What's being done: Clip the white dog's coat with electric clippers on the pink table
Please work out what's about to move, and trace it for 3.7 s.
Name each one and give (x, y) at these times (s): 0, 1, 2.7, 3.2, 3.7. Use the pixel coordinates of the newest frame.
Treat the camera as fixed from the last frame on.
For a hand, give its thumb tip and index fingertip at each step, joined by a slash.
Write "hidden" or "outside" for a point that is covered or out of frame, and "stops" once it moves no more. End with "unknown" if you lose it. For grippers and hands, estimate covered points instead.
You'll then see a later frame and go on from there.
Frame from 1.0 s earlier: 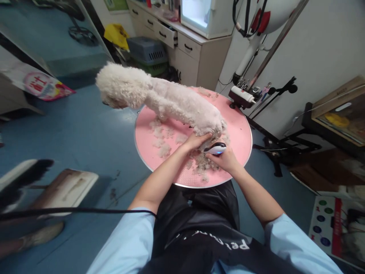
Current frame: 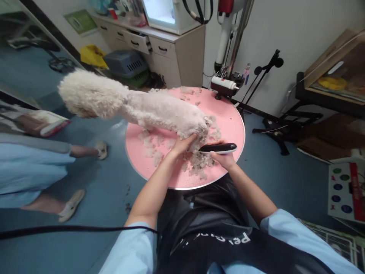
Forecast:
black and white electric clippers: (218, 148) (215, 141) (219, 137) (221, 146) (218, 151)
right hand: (210, 154)/(214, 147) (212, 147)/(210, 138) (214, 140)/(214, 138) (215, 148)/(217, 146) (212, 155)/(214, 148)

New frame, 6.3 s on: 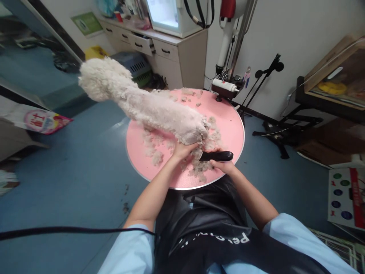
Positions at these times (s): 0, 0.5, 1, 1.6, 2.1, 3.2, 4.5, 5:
black and white electric clippers: (217, 156) (223, 149) (220, 146) (219, 148) (220, 148) (218, 113) (213, 142) (217, 155)
right hand: (210, 160)/(213, 152) (217, 153)/(218, 146) (216, 150)/(216, 144) (212, 151)/(214, 148) (212, 150)/(214, 150) (206, 119)/(209, 115) (202, 148)/(207, 136) (203, 158)/(211, 146)

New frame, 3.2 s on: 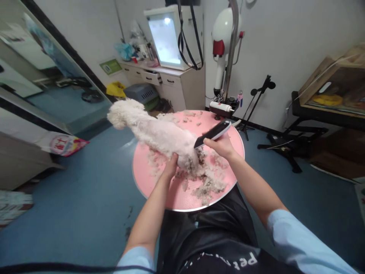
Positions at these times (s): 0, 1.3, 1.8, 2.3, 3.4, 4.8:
black and white electric clippers: (213, 133) (210, 161) (214, 174) (208, 172) (199, 183) (218, 181)
right hand: (203, 139)/(205, 135) (200, 166)/(204, 155) (202, 177)/(208, 165) (198, 175)/(203, 165) (195, 181)/(193, 179) (210, 183)/(216, 175)

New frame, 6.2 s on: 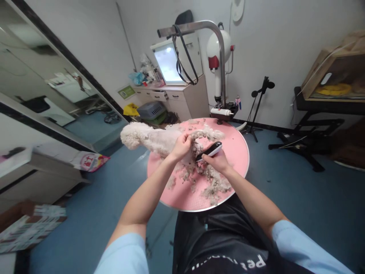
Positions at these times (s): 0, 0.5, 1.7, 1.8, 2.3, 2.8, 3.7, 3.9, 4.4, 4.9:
black and white electric clippers: (209, 151) (210, 150) (216, 146) (211, 150) (216, 159) (210, 179) (208, 170) (207, 169) (210, 168) (215, 168)
white dog: (161, 141) (160, 141) (160, 142) (161, 142) (163, 144) (163, 144) (167, 144) (167, 143) (168, 146) (172, 145)
left hand: (194, 135)/(193, 138) (195, 136)/(194, 140) (187, 138)/(185, 142) (187, 138)/(186, 142) (197, 142)/(196, 146) (196, 140)/(195, 145) (198, 147)/(197, 150) (200, 148)/(198, 151) (205, 152)/(204, 154) (209, 154)/(207, 157)
right hand: (203, 153)/(207, 149) (201, 156)/(205, 150) (208, 151)/(210, 152) (207, 154)/(209, 152) (218, 159)/(214, 158) (209, 178)/(206, 172) (208, 177)/(207, 166) (208, 176)/(207, 164) (210, 175)/(209, 163) (215, 175)/(213, 163)

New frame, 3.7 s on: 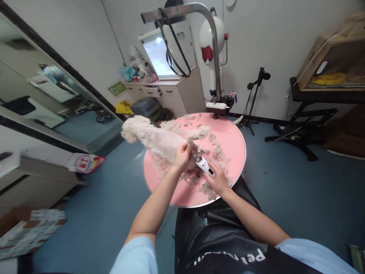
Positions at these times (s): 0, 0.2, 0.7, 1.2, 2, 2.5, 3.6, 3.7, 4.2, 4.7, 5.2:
black and white electric clippers: (205, 166) (205, 165) (208, 164) (212, 163) (214, 163) (213, 166) (212, 157) (212, 157) (222, 160) (220, 162) (217, 163)
left hand: (194, 143)/(193, 147) (195, 145)/(194, 148) (201, 148)/(200, 150) (205, 150)/(203, 153) (206, 151)/(204, 155) (208, 152)/(204, 153) (207, 146)/(204, 147) (207, 145)/(204, 148) (205, 142)/(196, 152) (209, 143)/(202, 152) (208, 143)/(201, 151)
right hand: (205, 173)/(204, 162) (205, 172)/(204, 160) (208, 170)/(206, 159) (213, 170)/(210, 159) (216, 170)/(211, 159) (213, 172)/(212, 160) (212, 165)/(211, 152) (212, 164)/(210, 150) (217, 160)/(214, 151) (217, 160)/(215, 151) (214, 165)/(211, 153)

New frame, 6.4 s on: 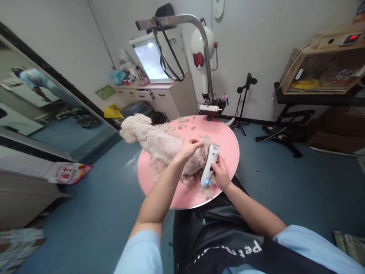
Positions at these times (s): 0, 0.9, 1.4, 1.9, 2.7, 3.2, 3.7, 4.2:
black and white electric clippers: (210, 165) (215, 163) (202, 180) (201, 168) (213, 167) (203, 167) (192, 174) (190, 182)
white dog: (163, 145) (161, 144) (161, 144) (163, 144) (162, 144) (156, 141) (158, 146) (155, 149)
left hand: (204, 144)/(201, 147) (195, 152)/(192, 153) (201, 144)/(197, 147) (207, 143)/(204, 147) (203, 147)/(199, 150) (184, 163)/(185, 166) (182, 185)/(185, 185) (175, 185)/(179, 186)
right hand: (210, 163)/(210, 157) (213, 163)/(204, 160) (199, 175)/(200, 173) (198, 167)/(200, 162) (213, 159)/(208, 162) (198, 165)/(196, 166) (196, 177)/(191, 172) (193, 184)/(187, 176)

